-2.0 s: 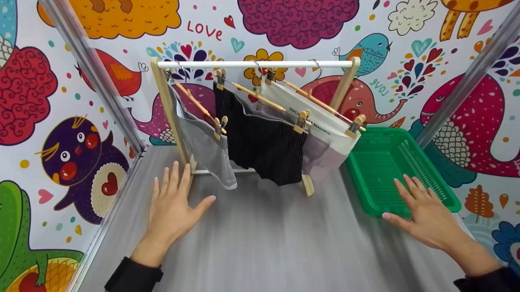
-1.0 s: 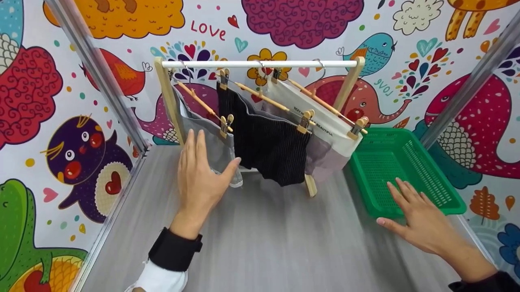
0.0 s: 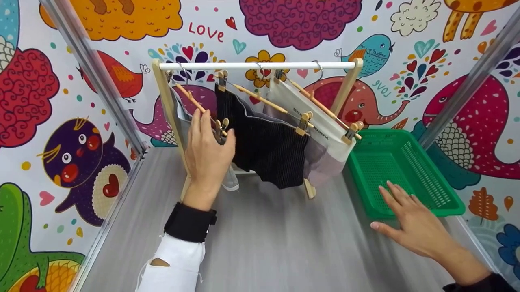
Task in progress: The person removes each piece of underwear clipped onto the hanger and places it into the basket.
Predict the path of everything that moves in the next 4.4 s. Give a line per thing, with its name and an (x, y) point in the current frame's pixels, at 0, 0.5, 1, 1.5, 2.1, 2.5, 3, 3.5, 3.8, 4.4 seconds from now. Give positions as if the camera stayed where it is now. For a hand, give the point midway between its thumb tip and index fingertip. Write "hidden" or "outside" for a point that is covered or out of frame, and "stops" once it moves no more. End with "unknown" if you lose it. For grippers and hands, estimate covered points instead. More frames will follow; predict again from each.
gray underwear with white trim: (184, 123) (194, 113) (199, 121) (196, 122) (198, 151) (195, 165) (197, 184) (215, 190) (227, 200) (242, 209)
wooden clip hanger: (196, 102) (191, 100) (190, 98) (185, 97) (192, 119) (191, 133) (196, 155) (207, 173) (221, 180) (242, 190)
left hand: (220, 124) (195, 125) (186, 128) (180, 128) (178, 154) (173, 172) (172, 195) (181, 210) (192, 215) (211, 220)

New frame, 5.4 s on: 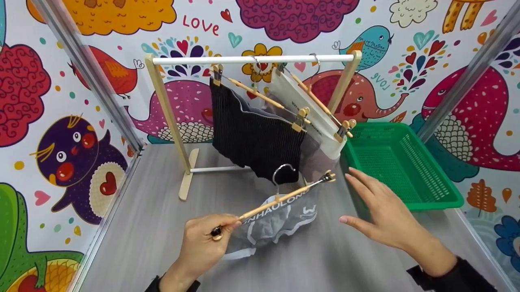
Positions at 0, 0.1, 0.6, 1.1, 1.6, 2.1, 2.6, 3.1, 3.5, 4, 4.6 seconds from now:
gray underwear with white trim: (276, 221) (280, 222) (292, 226) (298, 226) (302, 224) (304, 221) (301, 218) (302, 217) (301, 216) (300, 219) (299, 220)
wooden clip hanger: (277, 202) (281, 203) (293, 205) (303, 203) (305, 201) (307, 198) stops
left hand: (240, 227) (244, 227) (254, 224) (265, 220) (266, 215) (263, 208) (256, 197) stops
right hand: (342, 200) (340, 200) (331, 199) (327, 202) (333, 204) (338, 202) stops

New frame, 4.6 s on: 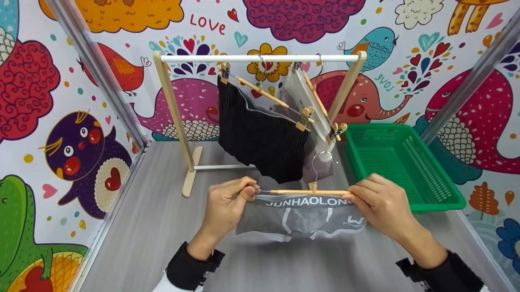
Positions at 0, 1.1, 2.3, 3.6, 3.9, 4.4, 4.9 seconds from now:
gray underwear with white trim: (302, 217) (303, 223) (332, 242) (331, 244) (331, 244) (331, 244) (337, 242)
wooden clip hanger: (312, 192) (313, 195) (312, 197) (306, 203) stops
left hand: (259, 192) (258, 195) (269, 201) (267, 214) stops
right hand: (345, 199) (344, 202) (343, 201) (357, 199) (364, 201) (367, 204) (372, 202)

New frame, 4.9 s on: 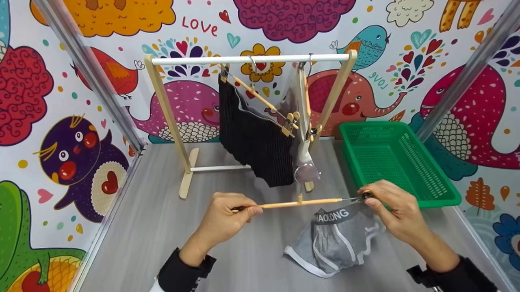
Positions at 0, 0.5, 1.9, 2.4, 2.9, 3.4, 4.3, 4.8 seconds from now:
wooden clip hanger: (300, 203) (299, 202) (273, 199) (254, 193) (227, 183) (205, 169) (182, 151) (184, 149)
left hand: (262, 216) (260, 216) (232, 218) (215, 217) (190, 212) (174, 207) (162, 196) (166, 190)
right hand: (364, 200) (362, 197) (349, 214) (348, 223) (342, 230) (339, 232) (337, 238) (332, 246)

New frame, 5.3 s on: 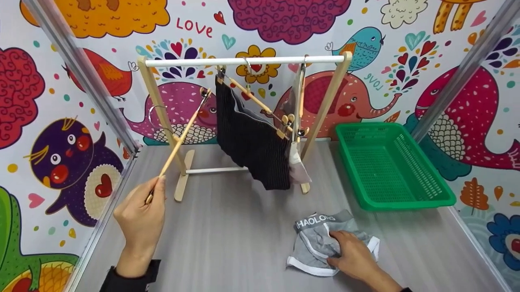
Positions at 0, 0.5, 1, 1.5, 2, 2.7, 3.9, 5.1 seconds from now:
gray underwear with white trim: (325, 242) (324, 242) (328, 231) (341, 212) (358, 191) (373, 180) (393, 160) (408, 154)
wooden clip hanger: (180, 142) (176, 140) (174, 134) (175, 122) (171, 105) (170, 96) (172, 100) (167, 102)
left hand: (162, 181) (157, 176) (157, 168) (157, 156) (154, 137) (155, 124) (160, 125) (160, 142)
right hand: (329, 251) (335, 248) (341, 234) (354, 215) (373, 194) (387, 180) (408, 157) (422, 150)

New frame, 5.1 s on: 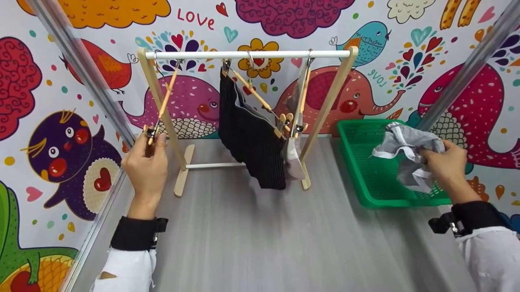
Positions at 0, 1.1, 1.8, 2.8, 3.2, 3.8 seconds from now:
gray underwear with white trim: (411, 152) (385, 179) stops
left hand: (161, 136) (154, 146) (157, 156) (206, 167) (219, 166) (246, 155)
right hand: (425, 148) (426, 147) (426, 147) (414, 155) (407, 161) (400, 170)

